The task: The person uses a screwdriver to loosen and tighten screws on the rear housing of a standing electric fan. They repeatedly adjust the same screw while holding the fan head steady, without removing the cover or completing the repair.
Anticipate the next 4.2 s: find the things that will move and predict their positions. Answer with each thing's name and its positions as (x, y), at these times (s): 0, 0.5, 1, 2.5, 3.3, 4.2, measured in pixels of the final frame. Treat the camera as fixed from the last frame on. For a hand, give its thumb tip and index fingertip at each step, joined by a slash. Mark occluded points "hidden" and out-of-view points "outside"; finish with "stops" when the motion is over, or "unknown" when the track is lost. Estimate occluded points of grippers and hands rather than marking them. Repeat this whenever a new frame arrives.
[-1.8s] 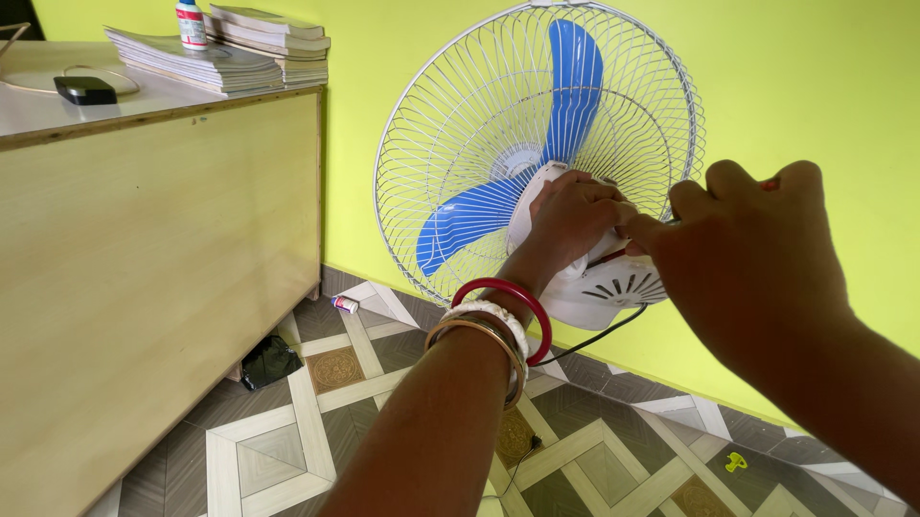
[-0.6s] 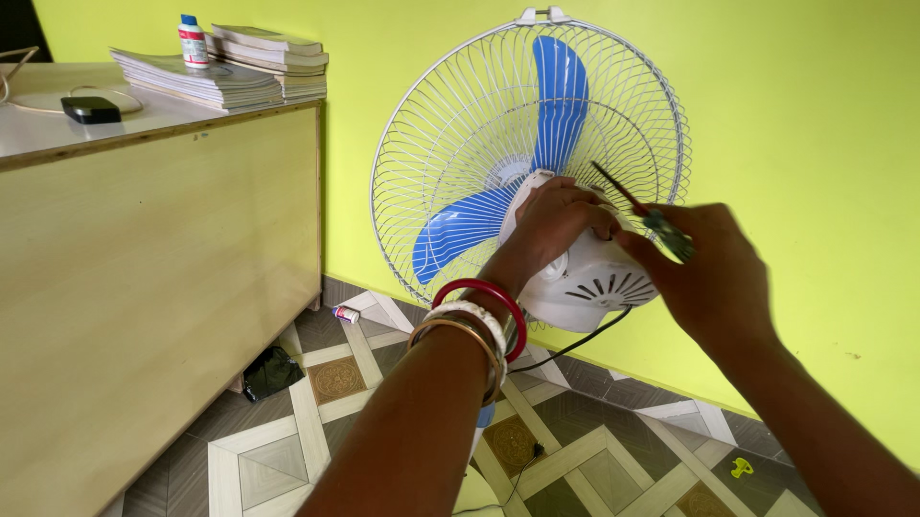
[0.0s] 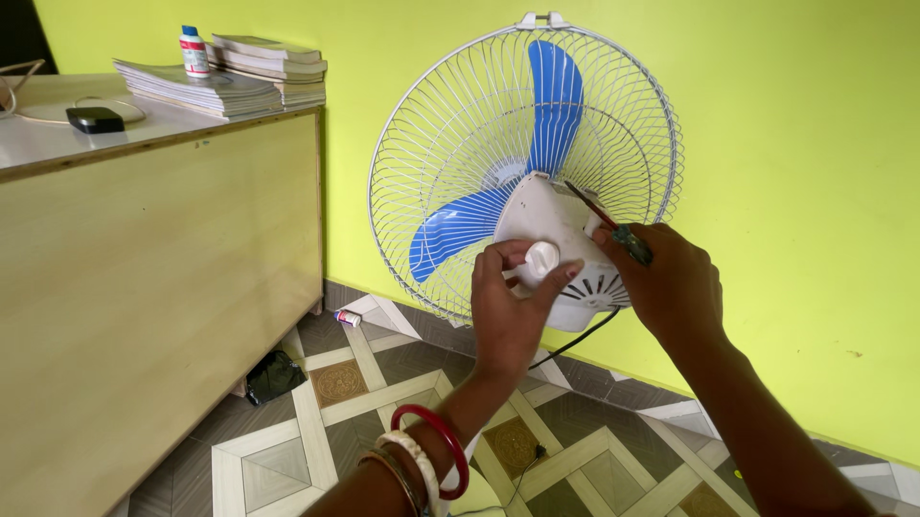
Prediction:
left hand: (574, 266)/(534, 244) (556, 271)/(540, 247) (543, 281)/(555, 242) (611, 209)/(609, 212) stops
right hand: (599, 235)/(623, 252) (597, 237)/(618, 249) (599, 238)/(623, 253) (685, 250)/(636, 234) (661, 245)/(630, 225) (678, 258)/(639, 240)

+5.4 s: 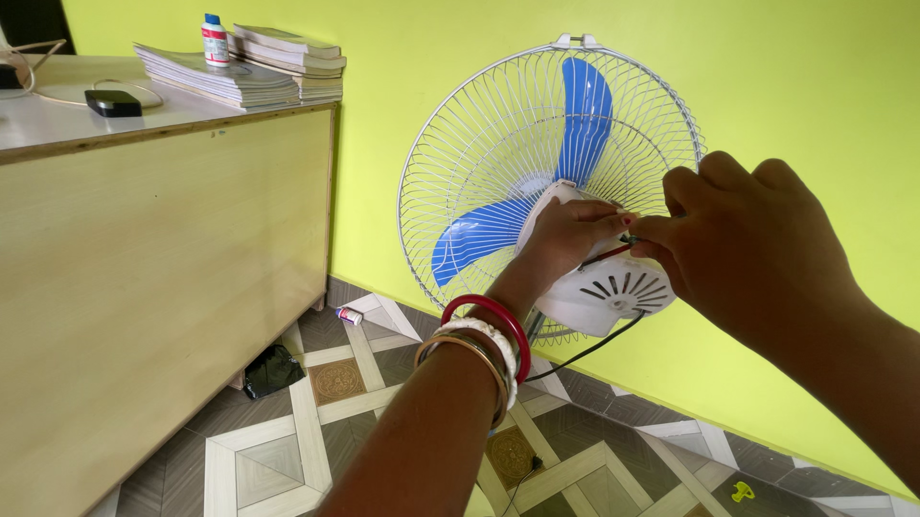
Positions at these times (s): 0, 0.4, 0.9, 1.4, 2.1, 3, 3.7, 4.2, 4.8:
green-handled screwdriver with red shaft: (632, 241) (631, 244) (623, 253) (632, 248) (647, 243) (628, 235) (627, 217) (645, 257) (619, 249)
right hand: (643, 255)/(658, 238) (654, 254)/(655, 240) (642, 258)/(683, 261) (641, 264)/(671, 251) (666, 253)/(673, 248) (662, 245)/(651, 234) (654, 217)/(620, 208) (665, 261)/(658, 253) (698, 269)/(647, 245)

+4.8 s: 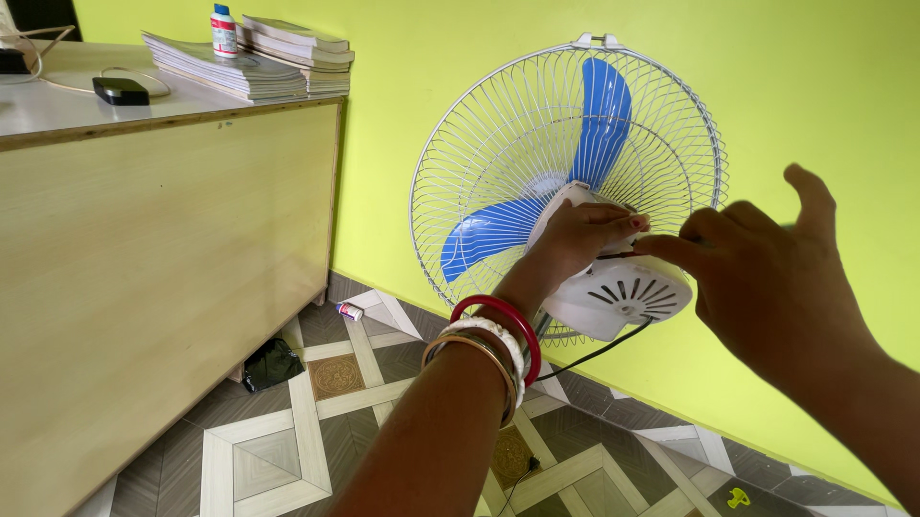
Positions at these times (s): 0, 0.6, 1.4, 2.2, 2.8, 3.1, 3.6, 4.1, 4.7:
green-handled screwdriver with red shaft: (632, 254) (636, 253) (676, 310) (646, 289) (648, 274) (648, 258) (671, 272) (644, 261) (635, 252)
left hand: (638, 223)/(641, 226) (640, 223)/(639, 226) (661, 224)/(645, 228) (659, 229)/(642, 231) (638, 230)/(644, 232) (647, 236)/(642, 234) (647, 229)/(640, 229) (642, 227)/(638, 226) (638, 225)/(639, 225)
right hand: (713, 277)/(661, 251) (679, 259)/(641, 252) (673, 314)/(685, 321) (666, 292)/(690, 309) (689, 285)/(685, 274) (671, 256)/(675, 256) (638, 288)/(666, 275) (609, 289)/(656, 250) (607, 285)/(636, 241)

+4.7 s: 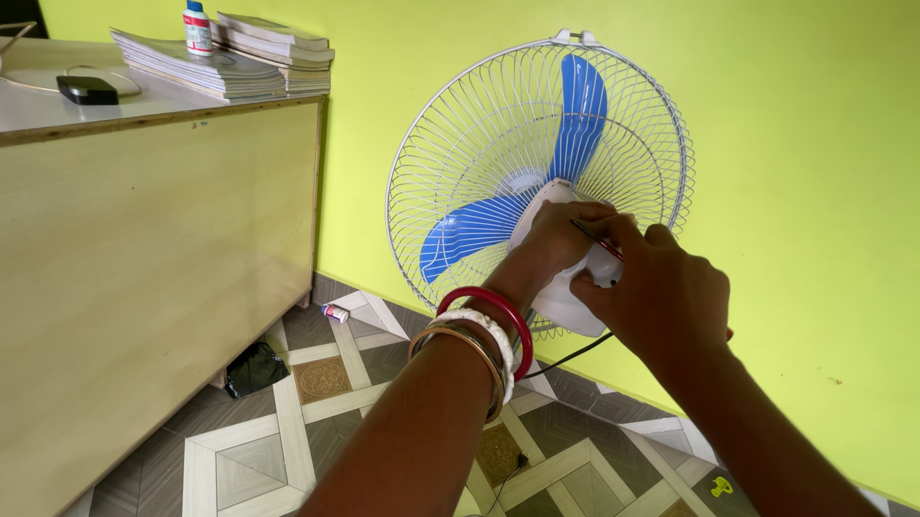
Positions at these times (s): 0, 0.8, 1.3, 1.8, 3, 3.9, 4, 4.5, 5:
green-handled screwdriver with red shaft: (611, 247) (645, 237) (634, 239) (628, 239) (694, 278) (669, 266) (670, 277) (622, 329) (612, 322)
left hand: (615, 221)/(617, 220) (572, 244)/(567, 209) (580, 289)/(572, 272) (576, 299)/(563, 269) (583, 245)/(580, 233) (591, 248)/(598, 235) stops
right hand: (584, 280)/(611, 236) (599, 272)/(626, 252) (591, 266)/(619, 246) (589, 261)/(615, 243) (683, 313)/(673, 277) (675, 277)/(680, 258) (679, 284)/(687, 264) (618, 349)/(626, 312) (612, 358)/(616, 322)

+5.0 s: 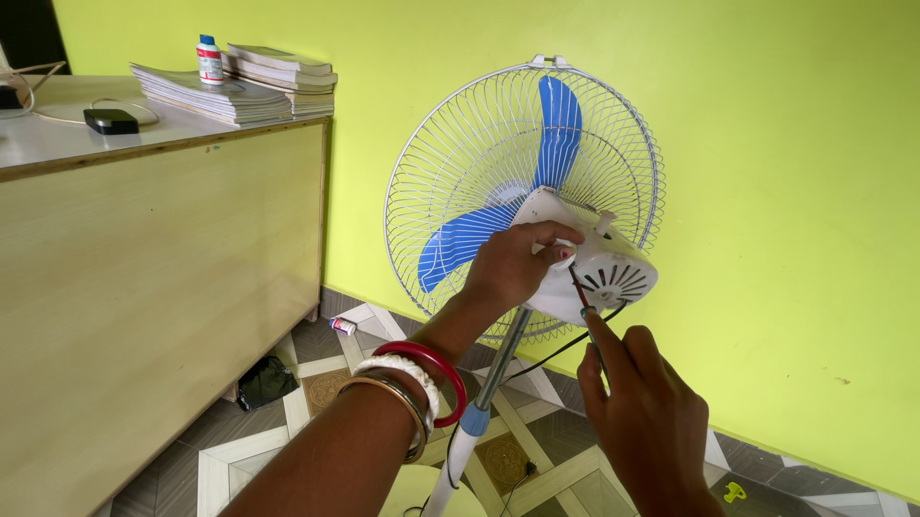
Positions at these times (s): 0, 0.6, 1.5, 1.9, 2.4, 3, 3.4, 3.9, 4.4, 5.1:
green-handled screwdriver with red shaft: (591, 319) (596, 320) (637, 278) (635, 289) (636, 300) (619, 315) (626, 296) stops
right hand: (592, 353)/(594, 318) (596, 345)/(601, 313) (635, 285)/(643, 277) (635, 299)/(640, 287) (645, 320)/(639, 294) (636, 343)/(624, 310) (638, 325)/(635, 297) (637, 333)/(629, 301) (647, 336)/(636, 298) (640, 325)/(632, 302)

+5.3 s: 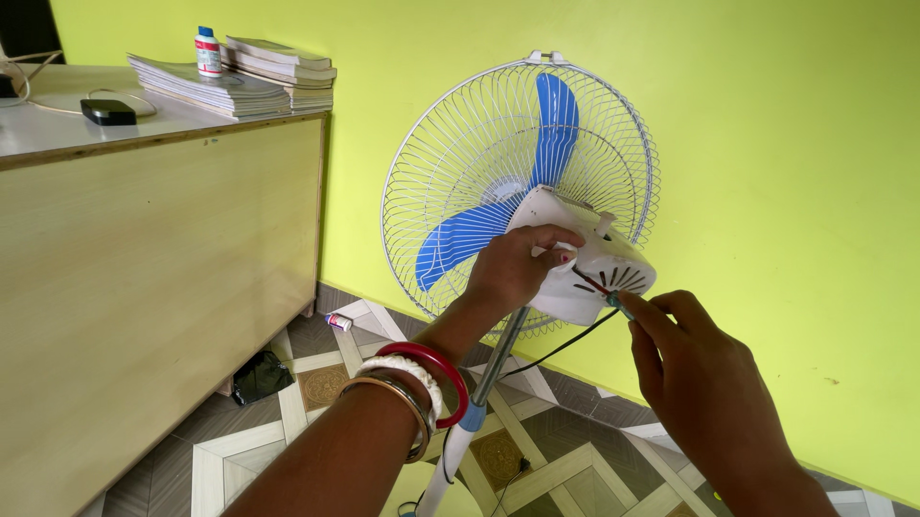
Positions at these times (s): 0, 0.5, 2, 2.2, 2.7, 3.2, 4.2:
green-handled screwdriver with red shaft: (617, 302) (611, 297) (633, 230) (630, 233) (635, 233) (631, 232) (610, 223)
right hand: (633, 332)/(627, 304) (627, 333)/(623, 297) (658, 233)/(630, 224) (656, 235)/(628, 225) (660, 231)/(633, 223) (654, 230)/(627, 224) (632, 212)/(612, 223)

